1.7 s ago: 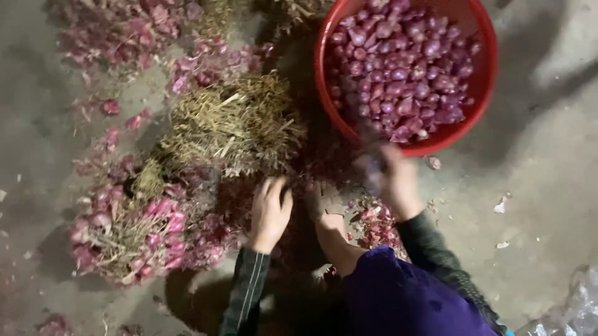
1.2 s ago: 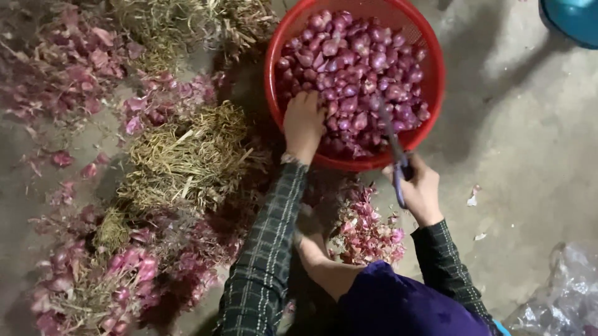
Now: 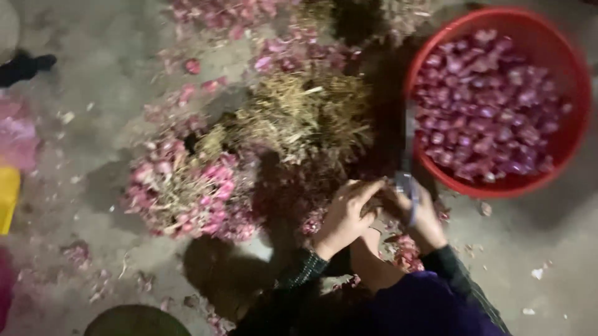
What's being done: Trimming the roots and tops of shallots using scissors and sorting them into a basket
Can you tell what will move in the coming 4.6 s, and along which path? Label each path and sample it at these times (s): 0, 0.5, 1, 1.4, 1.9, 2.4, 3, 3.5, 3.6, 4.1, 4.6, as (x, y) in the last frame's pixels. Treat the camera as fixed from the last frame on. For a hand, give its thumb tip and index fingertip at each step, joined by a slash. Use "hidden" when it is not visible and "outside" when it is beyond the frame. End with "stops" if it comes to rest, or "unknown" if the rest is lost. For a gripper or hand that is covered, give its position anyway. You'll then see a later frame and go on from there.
scissors with lavender handles: (406, 168) (452, 174) (334, 199) (327, 198) (325, 194) (308, 198) (267, 191) (272, 204) (269, 205) (281, 204) (287, 204)
pink shallot with papery skin: hidden hidden hidden (278, 173) (269, 183) (213, 245) (258, 239) (274, 249) (271, 249) (278, 248) (279, 251)
left hand: (368, 206)/(377, 182) (260, 157)/(262, 156) (286, 177)/(281, 166) (284, 174)/(282, 167) (263, 182)/(262, 168) (229, 239)/(206, 236) (260, 257)/(254, 230) (267, 255)/(269, 238) (265, 250)/(269, 234) (270, 247)/(269, 238) (267, 245)/(270, 235)
right hand: (389, 190)/(390, 185) (452, 188)/(459, 176) (337, 218)/(346, 212) (330, 210)/(336, 215) (325, 213)/(331, 207) (315, 220)/(319, 210) (273, 231)/(273, 212) (279, 242)/(285, 240) (280, 242)/(285, 243) (282, 242)/(285, 241) (287, 243)/(291, 243)

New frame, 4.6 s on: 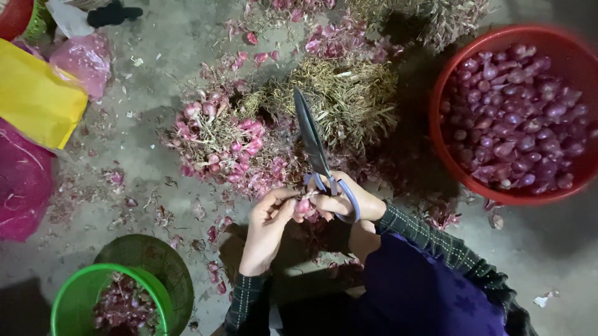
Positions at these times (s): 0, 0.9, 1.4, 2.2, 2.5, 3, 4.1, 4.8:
scissors with lavender handles: (320, 165) (305, 161) (301, 150) (364, 146) (355, 163) (362, 190) (366, 200) (378, 188)
pink shallot with papery skin: (304, 205) (305, 194) (279, 179) (330, 166) (326, 171) (327, 161) (336, 175) (329, 173)
left hand: (295, 198)/(298, 191) (253, 192)/(252, 185) (279, 192)/(274, 175) (321, 171)/(315, 149) (329, 180)/(331, 167) (337, 171)/(332, 163) (332, 180)/(335, 171) (327, 177)/(333, 163)
right hand: (312, 199)/(315, 201) (300, 194)/(302, 188) (285, 188)/(287, 174) (337, 171)/(342, 168) (339, 184)/(346, 175) (366, 211)/(381, 195) (366, 219)/(377, 209) (373, 201)/(374, 198)

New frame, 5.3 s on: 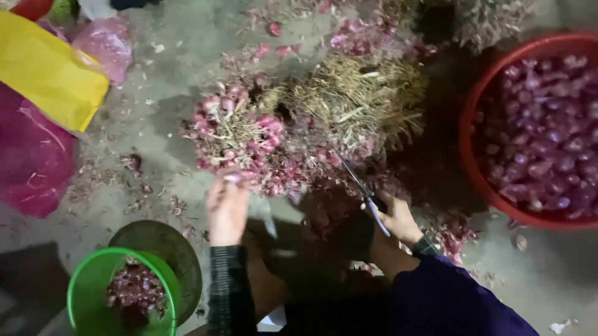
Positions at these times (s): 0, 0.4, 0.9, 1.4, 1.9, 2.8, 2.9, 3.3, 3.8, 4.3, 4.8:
scissors with lavender handles: (364, 190) (366, 191) (371, 209) (382, 180) (381, 199) (368, 186) (369, 187) (367, 190) (368, 193) (386, 165) (395, 162)
pink shallot with papery skin: (232, 177) (276, 184) (440, 151) hidden hidden hidden hidden hidden hidden hidden hidden
small reddish shallot: hidden hidden hidden hidden hidden (340, 159) (341, 160) (341, 161) (335, 166) (369, 179) (372, 184)
left hand: (230, 180)/(225, 177) (275, 188)/(279, 172) (376, 188)/(372, 148) (342, 154)/(333, 147) (340, 161)/(339, 153) (337, 165)/(341, 154) (337, 166)/(340, 156) (338, 169)/(340, 159) (335, 172)/(337, 161) (363, 189)/(369, 167) (373, 197)/(376, 179)
right hand: (367, 210)/(371, 201) (368, 210)/(373, 201) (367, 207)/(376, 202) (388, 190)/(392, 184) (383, 210)/(385, 203) (370, 211)/(384, 189) (368, 212)/(383, 188) (370, 214)/(384, 197) (371, 218)/(384, 206) (368, 190)/(377, 180) (380, 186)/(380, 189)

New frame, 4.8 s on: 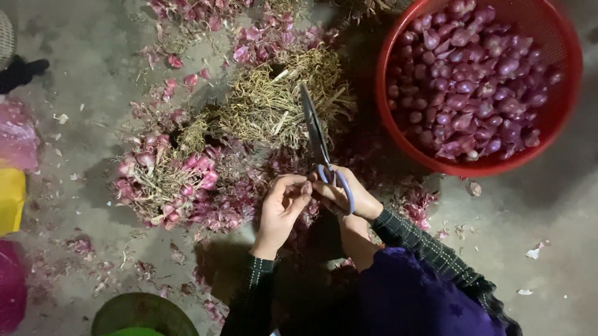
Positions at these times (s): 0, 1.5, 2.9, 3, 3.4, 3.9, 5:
scissors with lavender handles: (322, 157) (350, 211) (339, 194) (336, 194) (327, 190) (326, 185) (328, 184)
small reddish shallot: (307, 185) (340, 223) hidden hidden hidden hidden hidden
left hand: (313, 197)/(309, 179) (334, 247)/(345, 218) (290, 169)/(286, 161) (290, 170)/(286, 163) (292, 174)/(285, 167) (273, 166)/(272, 158) (286, 164)/(285, 156)
right hand: (315, 185)/(317, 187) (334, 245)/(339, 218) (348, 210)/(354, 200) (342, 208)/(348, 196) (332, 205)/(343, 196) (334, 209)/(345, 186) (336, 205)/(346, 193)

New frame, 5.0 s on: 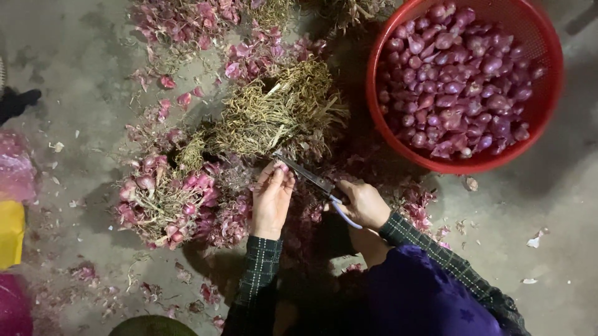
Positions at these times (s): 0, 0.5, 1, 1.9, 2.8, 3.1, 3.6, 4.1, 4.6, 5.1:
scissors with lavender handles: (324, 187) (329, 161) (334, 157) (306, 190) (491, 115) (368, 184) (331, 195) (317, 194) (317, 188) (321, 189)
small pink shallot: (280, 166) (313, 180) (319, 181) hidden hidden hidden hidden hidden hidden hidden
left hand: (280, 171)/(279, 162) (312, 181)/(308, 177) (309, 183)/(316, 177) (304, 213)/(305, 206) (156, 263)/(152, 275) (270, 167)/(267, 163) (282, 178)/(277, 174) (285, 186)/(277, 178) (271, 177)/(271, 171) (278, 179)/(280, 170)
right hand: (333, 208)/(342, 194) (314, 190)/(322, 172) (321, 178)/(323, 187) (321, 211)/(321, 194) (475, 131)/(487, 129) (380, 199)/(383, 185) (340, 206)/(351, 202) (326, 206)/(334, 197) (326, 211)/(333, 182) (328, 210)/(341, 197)

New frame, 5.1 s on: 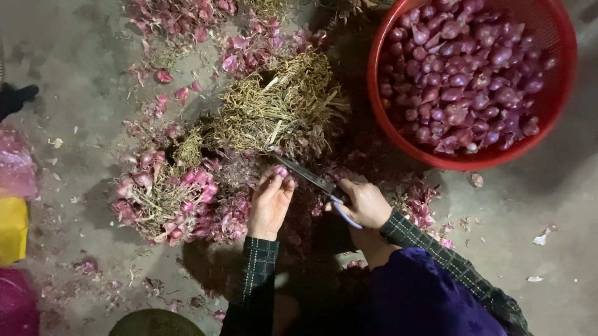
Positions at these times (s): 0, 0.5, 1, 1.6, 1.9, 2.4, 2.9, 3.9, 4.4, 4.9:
scissors with lavender handles: (324, 186) (322, 189) (329, 159) (337, 165) (343, 166) (341, 179) (362, 179) (363, 179) (440, 173) (454, 167)
small pink-purple shallot: (281, 172) (277, 173) (319, 180) (323, 186) (328, 191) (332, 203) (342, 203) (346, 203) hidden hidden
left hand: (280, 177)/(282, 168) (282, 176)/(277, 168) (311, 187)/(318, 179) (310, 185)/(313, 177) (320, 195)/(327, 183) (330, 202)/(333, 197) (338, 206)/(339, 197) (331, 209)/(334, 202) (233, 250)/(229, 247) (261, 213)/(263, 204)
right hand: (332, 208)/(345, 194) (332, 210)/(344, 197) (317, 189)/(319, 178) (322, 195)/(325, 180) (326, 201)/(330, 188) (332, 212)/(338, 203) (345, 211)/(343, 203) (351, 202)/(347, 202) (423, 175)/(414, 174) (445, 168)/(453, 171)

